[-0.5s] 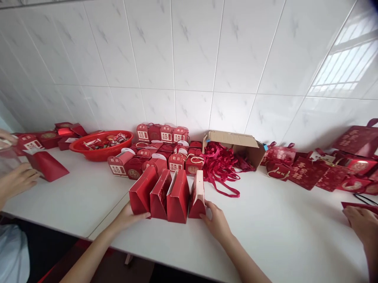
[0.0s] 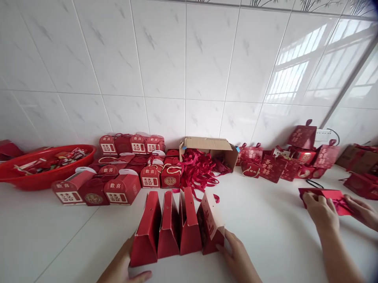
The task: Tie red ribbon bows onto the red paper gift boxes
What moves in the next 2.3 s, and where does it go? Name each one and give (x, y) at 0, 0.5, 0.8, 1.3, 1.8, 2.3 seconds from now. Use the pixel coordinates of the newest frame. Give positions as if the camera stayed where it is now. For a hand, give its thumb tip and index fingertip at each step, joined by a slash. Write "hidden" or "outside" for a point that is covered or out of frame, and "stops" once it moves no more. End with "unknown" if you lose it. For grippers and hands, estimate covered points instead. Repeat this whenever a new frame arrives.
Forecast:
left hand: (146, 266)/(145, 241) (152, 256)/(149, 241) (148, 253)/(142, 232) (144, 254)/(137, 238) (145, 252)/(141, 238) (147, 251)/(145, 237)
right hand: (219, 242)/(214, 226) (223, 243)/(221, 224) (224, 241)/(222, 228) (226, 240)/(224, 231) (226, 241)/(225, 231) (237, 255)/(236, 252)

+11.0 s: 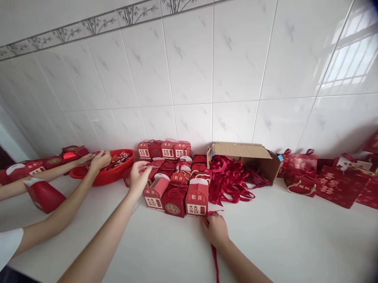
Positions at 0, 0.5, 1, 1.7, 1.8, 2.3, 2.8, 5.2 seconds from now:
red double-happiness gift box: (169, 149) (168, 151) (155, 140) (145, 219) (143, 235) (152, 221) (157, 220) (171, 216)
red double-happiness gift box: (183, 149) (184, 150) (176, 138) (180, 233) (180, 252) (180, 252) (183, 250) (202, 226)
red satin ribbon: (214, 250) (213, 215) (213, 246) (222, 272) (222, 274) (222, 280) (221, 281) hidden
left hand: (152, 167)/(150, 163) (179, 144)/(178, 143) (170, 126)/(163, 125) unknown
right hand: (205, 219)/(207, 230) (206, 220)/(205, 228) (207, 219)/(206, 228) (211, 214)/(213, 217) (210, 215)/(212, 218) (208, 261)/(215, 243) (195, 275)/(203, 257) unknown

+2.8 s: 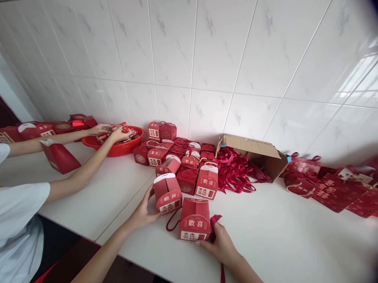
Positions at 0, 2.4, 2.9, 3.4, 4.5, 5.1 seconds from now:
red double-happiness gift box: (168, 193) (183, 192) stops
red double-happiness gift box: (195, 220) (208, 204) stops
dark red gift box with gold emblem: (168, 131) (166, 124) (151, 128) (158, 195) stops
red double-happiness gift box: (155, 130) (154, 124) (126, 130) (133, 179) (169, 239) (169, 239)
red satin ribbon: (220, 248) hidden (230, 243) (232, 253) (232, 265) (235, 265)
left hand: (163, 210)/(153, 182) (162, 116)/(159, 116) (148, 110)/(138, 109) (137, 163)/(130, 161) (153, 277)/(148, 257) (160, 247)/(148, 216)

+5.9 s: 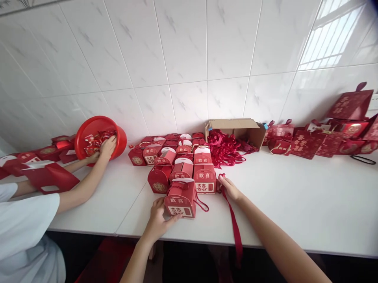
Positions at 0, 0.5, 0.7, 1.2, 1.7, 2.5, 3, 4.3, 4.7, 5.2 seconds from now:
red double-happiness gift box: (180, 199) (181, 198) (182, 199) (199, 205) (209, 206) (218, 210) (226, 214) (225, 216) (221, 216) (221, 216)
red satin ribbon: (234, 222) (233, 212) (234, 210) (239, 214) (260, 224) (237, 224) (248, 234) hidden (222, 201) (223, 203)
left hand: (178, 212)/(175, 200) (174, 209)/(165, 192) (159, 195)/(165, 189) (182, 204)/(188, 196) (202, 210)/(201, 208) (222, 216)/(223, 218) (231, 222)/(234, 227) (210, 204)/(208, 195) (205, 198)/(201, 191) (203, 196)/(200, 190)
right hand: (219, 176)/(219, 188) (226, 170)/(222, 171) (228, 168)/(224, 171) (231, 173)/(228, 175) (254, 191)/(247, 196) (239, 233)/(232, 243) (245, 228)/(241, 242) unknown

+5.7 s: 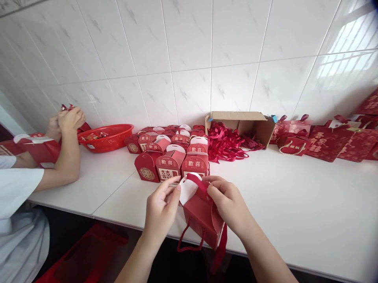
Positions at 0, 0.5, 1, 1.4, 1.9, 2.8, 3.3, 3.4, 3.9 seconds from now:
red double-happiness gift box: (203, 211) (203, 210) (204, 213) (206, 211) (214, 215) (221, 210) stops
red satin ribbon: (204, 188) (204, 189) (198, 187) (205, 192) (226, 194) (203, 193) (207, 197) (207, 196) (210, 192)
left hand: (182, 184)/(181, 178) (181, 188)/(177, 179) (171, 191)/(168, 179) (166, 189)/(167, 180) (192, 203)/(188, 206) (158, 214)/(155, 216) (152, 216)/(149, 218) (152, 213)/(150, 216) (162, 209)/(157, 207)
right hand: (209, 188)/(212, 202) (212, 188)/(216, 202) (212, 184)/(208, 181) (225, 219)/(228, 209) (242, 194)/(242, 190) (257, 198)/(259, 204) (257, 206)/(258, 212) (262, 205)/(265, 212) (269, 211)/(265, 193)

